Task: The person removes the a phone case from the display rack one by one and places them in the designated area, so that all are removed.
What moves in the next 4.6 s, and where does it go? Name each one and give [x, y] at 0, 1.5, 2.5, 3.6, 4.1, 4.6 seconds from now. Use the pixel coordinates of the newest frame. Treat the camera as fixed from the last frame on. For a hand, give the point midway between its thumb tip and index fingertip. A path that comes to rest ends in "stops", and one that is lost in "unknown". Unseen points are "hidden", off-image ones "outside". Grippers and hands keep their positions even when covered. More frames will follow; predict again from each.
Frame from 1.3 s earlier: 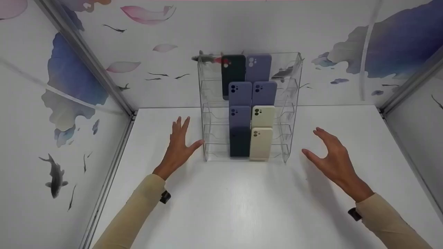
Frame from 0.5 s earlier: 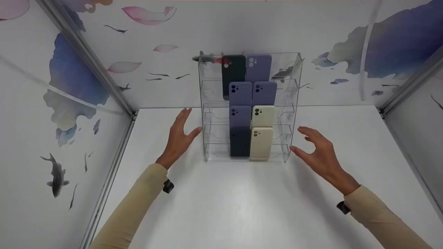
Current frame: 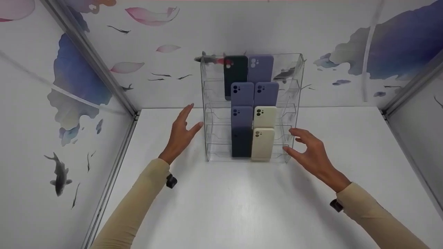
cream phone case: [262, 145] [262, 145] [262, 145] [266, 143] [260, 146] [252, 153]
left hand: [202, 114] [208, 107] [209, 106] stops
right hand: [289, 140] [276, 135] [274, 134] [279, 134] [273, 137] [264, 142]

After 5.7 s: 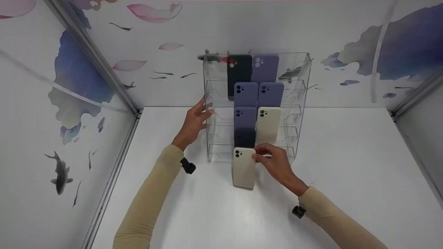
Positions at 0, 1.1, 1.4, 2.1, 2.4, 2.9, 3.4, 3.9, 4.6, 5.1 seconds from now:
cream phone case: [244, 167] [230, 182] [225, 185] [218, 193] [217, 192] stops
right hand: [256, 154] [241, 165] [237, 167] [229, 173] [229, 173] [227, 173] [232, 166] [245, 163] [261, 158] [266, 152]

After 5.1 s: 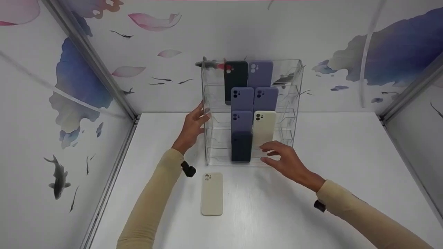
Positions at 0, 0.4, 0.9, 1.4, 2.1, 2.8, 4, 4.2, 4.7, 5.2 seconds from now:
dark teal phone case: [241, 147] [241, 147] [241, 147] [241, 147] [241, 146] [243, 145] [252, 156] [252, 158] [251, 169] [248, 177]
right hand: [262, 154] [263, 147] [260, 144] [257, 140] [253, 138] [255, 138] [264, 147] [264, 150] [263, 159] [261, 165]

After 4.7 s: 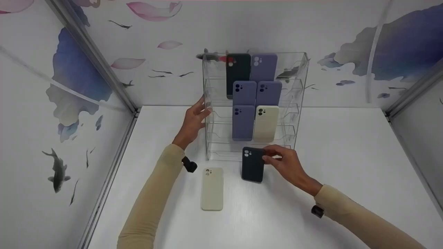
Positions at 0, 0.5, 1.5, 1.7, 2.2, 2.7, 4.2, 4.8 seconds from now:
dark teal phone case: [253, 165] [249, 173] [242, 184] [241, 186] [236, 188] [232, 189] stops
right hand: [265, 155] [262, 161] [255, 167] [252, 169] [247, 171] [243, 172] [266, 151] [274, 143]

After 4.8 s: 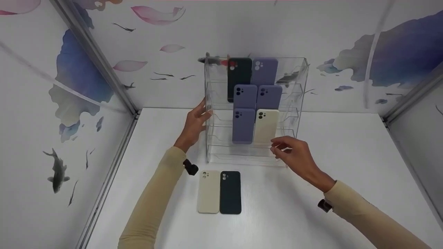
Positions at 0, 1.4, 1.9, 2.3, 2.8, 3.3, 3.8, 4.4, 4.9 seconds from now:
cream phone case: [266, 127] [266, 127] [266, 127] [266, 127] [266, 127] [266, 126] [271, 123] [275, 132] [273, 145]
right hand: [274, 146] [285, 119] [284, 115] [282, 115] [279, 116] [279, 117] [285, 115] [289, 126] [287, 138]

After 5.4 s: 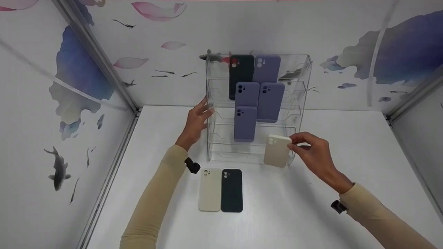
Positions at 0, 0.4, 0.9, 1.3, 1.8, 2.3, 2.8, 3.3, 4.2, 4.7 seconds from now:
cream phone case: [278, 151] [277, 161] [275, 167] [273, 171] [270, 178] [265, 184] [261, 187] [255, 190] stops
right hand: [291, 143] [291, 152] [290, 157] [288, 160] [284, 164] [277, 168] [272, 170] [265, 172] [262, 172] [266, 168]

